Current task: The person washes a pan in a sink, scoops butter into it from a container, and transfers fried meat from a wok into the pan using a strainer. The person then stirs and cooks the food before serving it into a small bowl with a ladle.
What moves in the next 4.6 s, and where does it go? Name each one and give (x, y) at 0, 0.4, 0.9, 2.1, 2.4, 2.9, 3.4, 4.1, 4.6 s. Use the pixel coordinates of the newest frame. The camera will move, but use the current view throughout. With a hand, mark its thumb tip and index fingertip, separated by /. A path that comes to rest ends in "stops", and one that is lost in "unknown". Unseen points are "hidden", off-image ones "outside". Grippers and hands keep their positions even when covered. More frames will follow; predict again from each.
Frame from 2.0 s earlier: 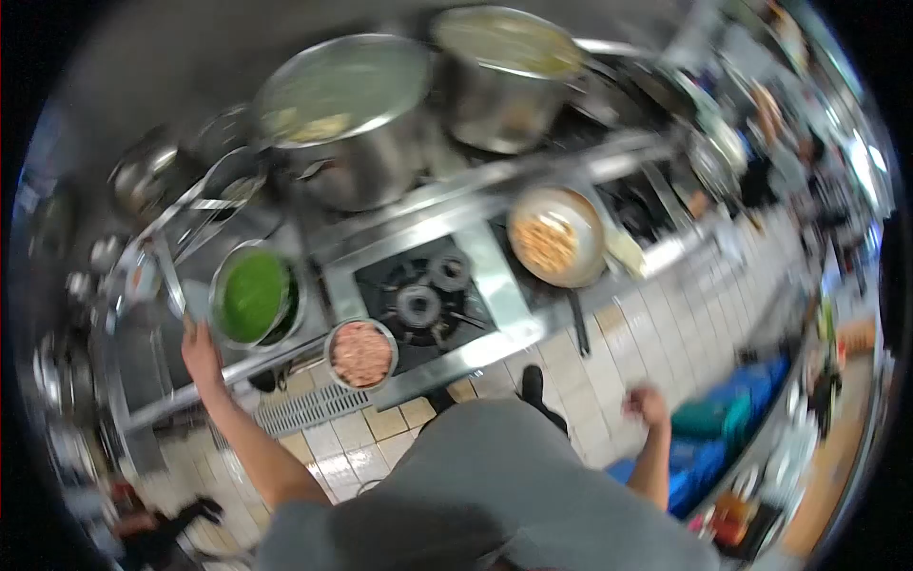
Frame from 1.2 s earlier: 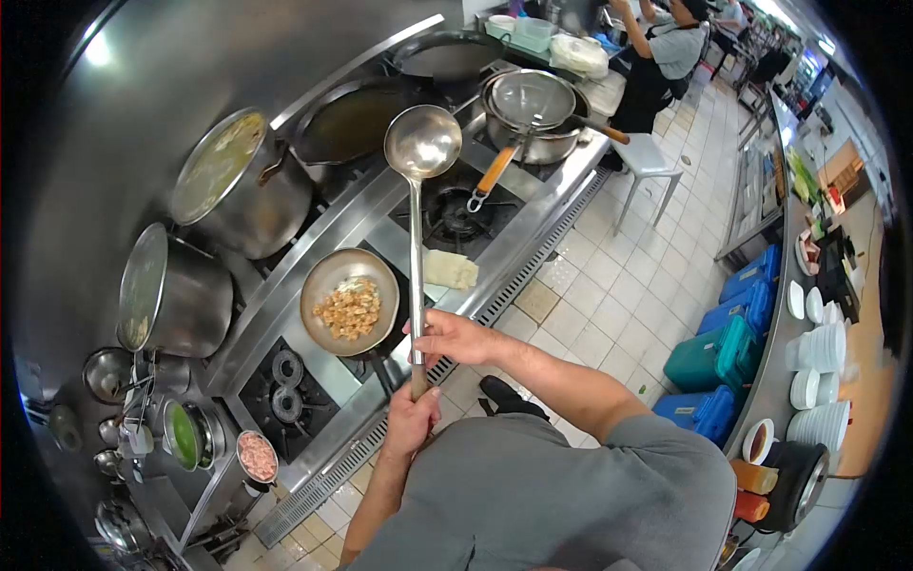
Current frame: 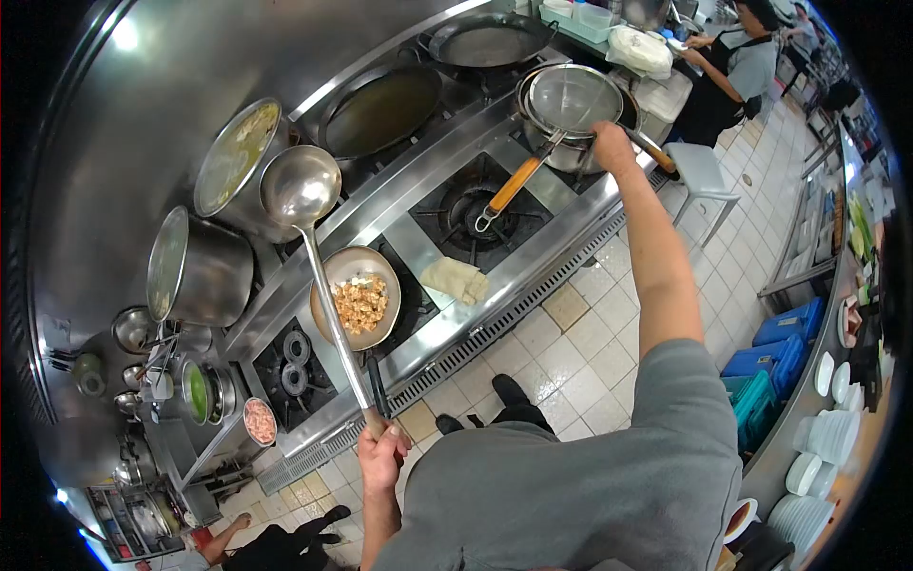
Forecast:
long steel ladle with wooden handle: (324, 285) (343, 271) (368, 312) (418, 345) (428, 339) (435, 361) (420, 360) (423, 360) (431, 331)
frying pan with black handle: (357, 298) (357, 298) (356, 298) (360, 313) (361, 316) (362, 327) (362, 318) stops
fried meat pieces: (358, 303) (358, 303) (358, 303) (359, 303) (361, 308) (361, 324) (362, 309) (367, 307) (357, 295)
left hand: (394, 423)/(395, 430) (413, 403)/(415, 413) (385, 379)/(388, 382) (388, 383)/(392, 389) (388, 383)/(395, 393) (397, 397)/(401, 403) (394, 391)/(401, 397) (402, 393)/(407, 398) (401, 387)/(407, 392)
right hand: (598, 134)/(594, 128) (429, 315)/(419, 293) (420, 361)/(423, 345) (478, 367)/(465, 351) (467, 347)/(453, 331) (482, 364)/(465, 350) (469, 377)/(458, 360) (472, 376)/(462, 357) (464, 338)/(451, 323)

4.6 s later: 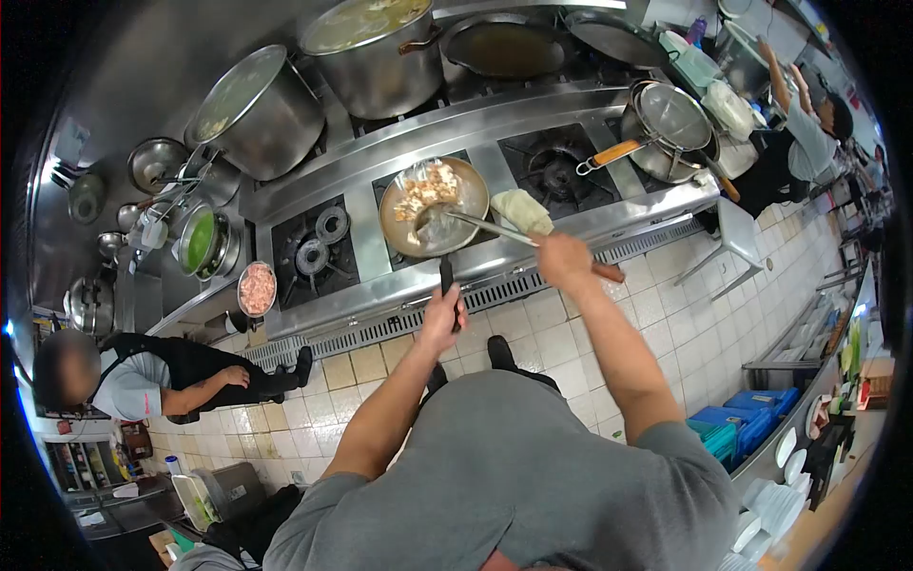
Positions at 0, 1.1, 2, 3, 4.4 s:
long steel ladle with wooden handle: (514, 236) (520, 260) (519, 242) (495, 258) (505, 254)
fried meat pieces: (428, 190) (426, 212) (429, 211) (432, 206) (430, 203)
left hand: (455, 283)/(458, 291) (455, 288)/(455, 297) (451, 272)/(453, 285) (449, 276)/(454, 280) (451, 264)/(453, 272)
right hand: (544, 252)/(534, 236) (565, 279)/(553, 261) (552, 256)/(538, 241) (540, 292)/(531, 271) (549, 281)/(537, 263)

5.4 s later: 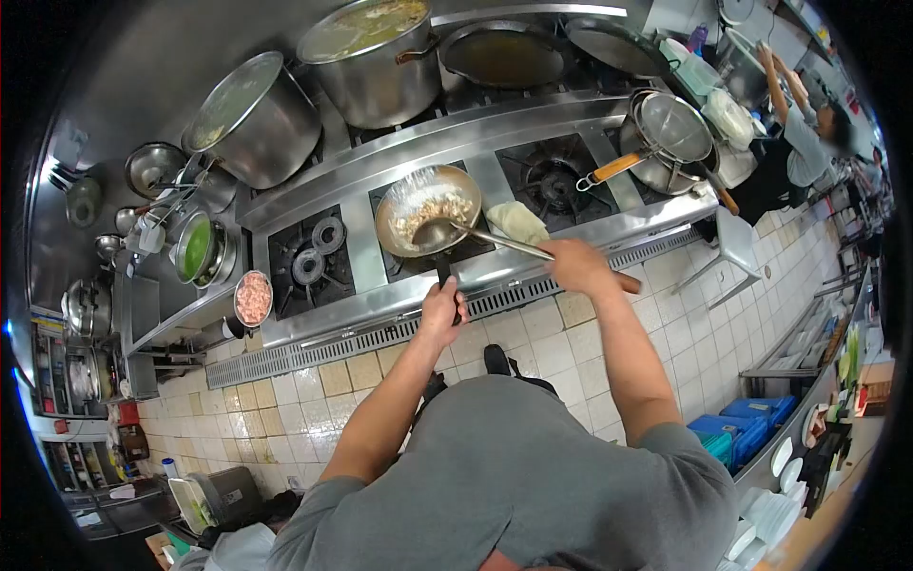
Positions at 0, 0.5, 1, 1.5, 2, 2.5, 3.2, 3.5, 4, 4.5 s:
long steel ladle with wooden handle: (518, 247) (487, 261) (504, 251) (525, 275) (482, 271) (487, 249) (489, 252) (520, 282) (486, 276) (480, 236)
frying pan with black handle: (428, 211) (422, 209) (422, 219) (423, 236) (419, 212) (425, 230) (422, 229) (421, 237) (421, 222) (390, 193)
fried meat pieces: (431, 214) (425, 206) (418, 217) (421, 237) (417, 218) (415, 195) (413, 196) (417, 236) (408, 220) (380, 185)
left hand: (453, 277)/(455, 286) (446, 272)/(450, 277) (447, 285)/(449, 296) (448, 293)/(450, 302) (446, 279)/(446, 286) (453, 303)/(458, 306) (443, 303)/(452, 302) (444, 295)/(453, 302) (443, 287)/(450, 290) (399, 327)/(406, 317)
right hand: (553, 265)/(539, 249) (528, 300)/(530, 293) (531, 267)/(538, 262) (557, 279)/(556, 273) (524, 299)/(522, 287) (517, 272)/(519, 259) (523, 276)/(525, 267) (554, 291)/(547, 279) (530, 322)/(529, 299) (485, 340)/(502, 314)

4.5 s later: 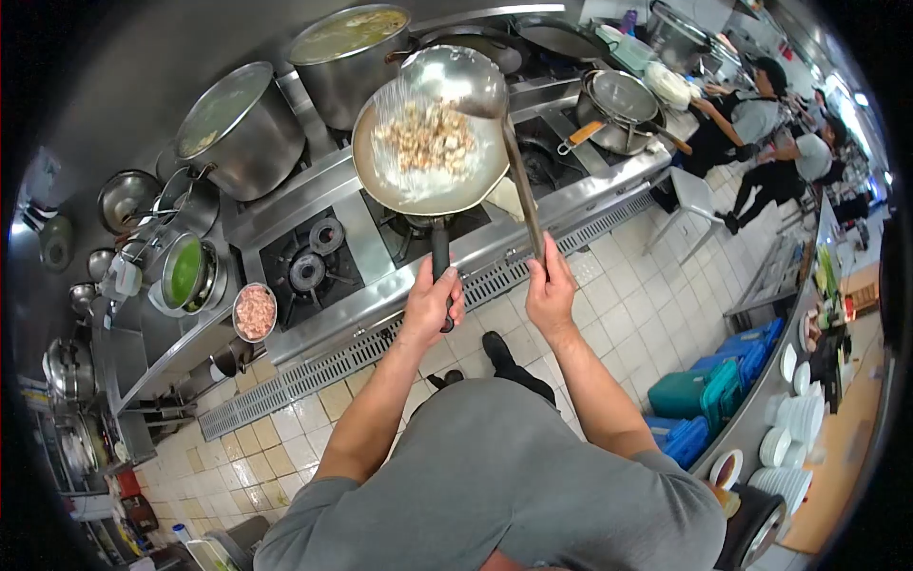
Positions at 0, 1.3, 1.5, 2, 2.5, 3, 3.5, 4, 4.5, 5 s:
long steel ladle with wooden handle: (516, 168) (774, 424) (797, 410) (791, 380) (790, 376) (806, 352) (811, 324) (780, 319) (809, 340) (804, 370)
frying pan with black handle: (431, 146) (761, 365) (769, 361) (773, 292) (795, 274) (799, 290) (824, 294) (777, 296) (788, 305) (785, 301)
fried meat pieces: (425, 137) (746, 352) (752, 354) (761, 287) (782, 270) (788, 286) (816, 289) (778, 289) (811, 311) (809, 352)
left hand: (452, 266)/(453, 259) (723, 392)/(722, 392) (735, 383)/(734, 385) (752, 302)/(748, 304) (775, 272)/(773, 275) (781, 288)/(778, 290) (800, 294)/(798, 295) (762, 297)/(758, 299) stops
right hand: (535, 258)/(545, 230) (771, 437)/(767, 429) (794, 420)/(791, 414) (788, 382)/(784, 384) (785, 376)/(784, 382) (796, 355)/(796, 360) (802, 332)/(806, 335) (782, 332)/(778, 328) (810, 355)/(805, 346) (800, 374)/(797, 375)

